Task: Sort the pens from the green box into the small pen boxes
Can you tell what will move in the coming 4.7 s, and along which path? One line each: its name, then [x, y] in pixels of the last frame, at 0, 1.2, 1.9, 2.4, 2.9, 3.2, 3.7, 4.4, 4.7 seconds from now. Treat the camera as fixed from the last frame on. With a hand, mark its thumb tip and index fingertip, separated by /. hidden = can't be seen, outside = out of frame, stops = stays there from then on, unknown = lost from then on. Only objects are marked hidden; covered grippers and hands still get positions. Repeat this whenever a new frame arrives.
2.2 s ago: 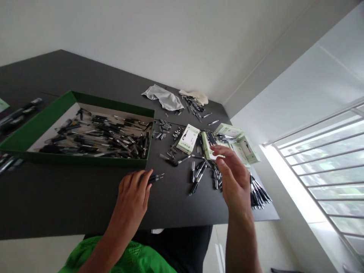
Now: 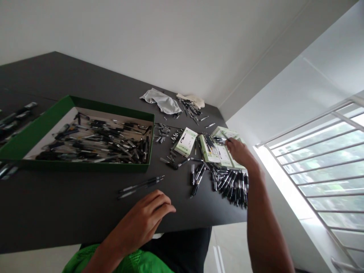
pair of black-grip pen barrels: hidden hidden [154, 168] [155, 178] [158, 180] [157, 182] [159, 179] [160, 184] [161, 185]
pair of thin ink refills: hidden [213, 145] [193, 157] [184, 161] [193, 160] [189, 163] [224, 159] [195, 164] [192, 165]
left hand: [160, 210]/[176, 213] [160, 208]/[177, 211] [164, 173]/[161, 161] [165, 177]/[166, 185] [165, 182]/[169, 182] [165, 182]/[169, 184] [165, 180]/[169, 182] [167, 184]/[171, 185] [167, 185]/[170, 189]
right hand: [229, 146]/[223, 145] [216, 150]/[215, 147] [184, 159]/[170, 161] [180, 159]/[175, 168] [192, 160]/[187, 163] [184, 161]/[180, 165] [214, 152]/[188, 153] [192, 158]/[167, 147] [183, 160]/[158, 158]

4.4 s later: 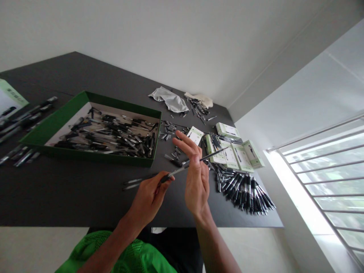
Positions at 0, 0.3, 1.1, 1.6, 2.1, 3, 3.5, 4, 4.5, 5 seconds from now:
pair of black-grip pen barrels: [164, 179] [164, 181] [153, 187] [154, 178] [146, 176] stops
pair of black-grip pen barrels: hidden hidden hidden hidden hidden hidden hidden [224, 136] [234, 124] [166, 184]
left hand: [170, 179]/[174, 181] [170, 180]/[173, 185] [151, 193]/[156, 181] [147, 184]/[154, 178] [151, 186]/[151, 182] [148, 188]/[156, 190] [148, 188]/[155, 190] [147, 188]/[154, 190] [154, 190]/[161, 186] [167, 182]/[177, 189]
right hand: [197, 154]/[172, 142] [188, 155]/[163, 152] [180, 181]/[174, 169] [202, 175]/[196, 178] [212, 177]/[206, 178] [227, 140]/[224, 136] [226, 140]/[224, 136] [226, 139]/[225, 138] [230, 131]/[226, 131] [176, 191]/[172, 191]

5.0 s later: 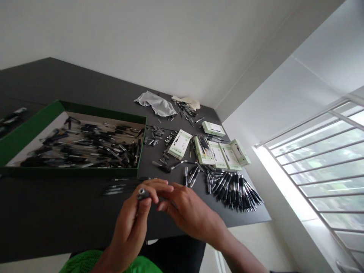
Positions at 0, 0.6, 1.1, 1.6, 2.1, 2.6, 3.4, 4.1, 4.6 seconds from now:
pair of black-grip pen barrels: [149, 194] [156, 193] [154, 188] [151, 184] [158, 195] [158, 198] [157, 202] [157, 198] [157, 188]
thin ink refill: hidden hidden [205, 145] [155, 177] [188, 181] [186, 184] hidden hidden hidden
thin ink refill: hidden hidden hidden hidden hidden hidden hidden [207, 145] [187, 171]
left hand: [148, 193]/[160, 198] [155, 196]/[163, 195] [157, 192]/[163, 189] [161, 182]/[163, 192] [166, 196]/[172, 190] [167, 199]/[174, 193] [165, 203]/[169, 206] [165, 197]/[169, 199] [163, 188]/[167, 185]
right hand: [160, 201]/[156, 200] [207, 152]/[206, 152] [206, 150]/[206, 152] [162, 189]/[159, 187] [216, 163]/[205, 177] [217, 165]/[207, 181] [211, 149]/[208, 149] [211, 149]/[210, 149] [169, 184]/[167, 185]

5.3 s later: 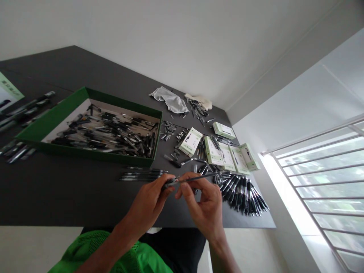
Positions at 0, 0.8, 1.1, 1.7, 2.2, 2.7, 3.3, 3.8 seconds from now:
pair of black-grip pen barrels: [168, 184] [162, 185] [151, 187] [148, 178] [158, 182] [158, 181] [152, 193] [150, 181]
thin ink refill: [199, 177] [168, 182] [169, 166] [167, 158] [198, 180] [189, 181] hidden hidden
left hand: [175, 184]/[178, 183] [167, 185]/[169, 180] [157, 183]/[160, 183] [153, 179]/[156, 178] [161, 182]/[166, 178] [161, 182]/[166, 178] [150, 198]/[159, 186] [147, 183]/[147, 186]
right hand: [181, 183]/[177, 183] [200, 182]/[188, 183] [174, 184]/[174, 181] [171, 160]/[171, 163] [188, 179]/[187, 179] [179, 183]/[176, 183] [193, 190]/[199, 165] [215, 191]/[206, 188]

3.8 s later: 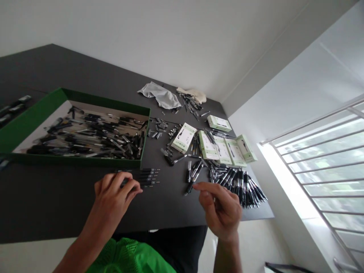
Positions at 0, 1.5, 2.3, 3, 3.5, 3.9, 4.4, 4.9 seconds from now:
pair of black-grip pen barrels: [139, 184] [128, 186] stops
pair of black-grip pen barrels: hidden [220, 132] [227, 123] [150, 206] [148, 201] [144, 193] stops
left hand: [137, 185]/[137, 188] [143, 191]/[138, 207] [148, 196]/[151, 198] [154, 203]/[160, 213] [149, 200]/[153, 207] [148, 193]/[150, 203] stops
right hand: [204, 190]/[194, 188] [220, 131]/[218, 129] [224, 128]/[219, 128] [187, 175]/[182, 176] [228, 140]/[223, 142] [216, 143]/[214, 142] [213, 143]/[213, 144] [212, 144]/[212, 144]

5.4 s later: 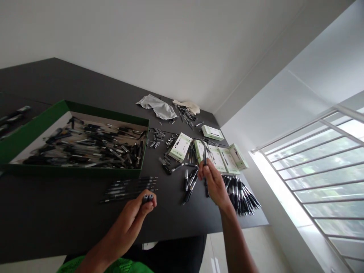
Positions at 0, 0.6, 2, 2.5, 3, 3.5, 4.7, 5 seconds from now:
pair of black-grip pen barrels: [148, 199] [149, 203] [148, 203] [145, 197] [145, 199] [143, 203] [127, 203] [127, 203]
pair of thin ink refills: [205, 165] [181, 177] [166, 192] [179, 196] [169, 191] hidden hidden hidden
left hand: [151, 200]/[152, 210] [153, 206]/[153, 217] [151, 204]/[155, 205] [149, 197]/[154, 202] [149, 199]/[156, 200] [144, 203]/[150, 204] [136, 213]/[141, 220] [145, 219]/[152, 229]
right hand: [205, 165]/[201, 174] [174, 189]/[165, 197] [158, 196]/[151, 200] [160, 196]/[157, 197] [154, 195]/[148, 196] [164, 206]/[170, 166] [237, 152]/[230, 152] [218, 142]/[217, 142]

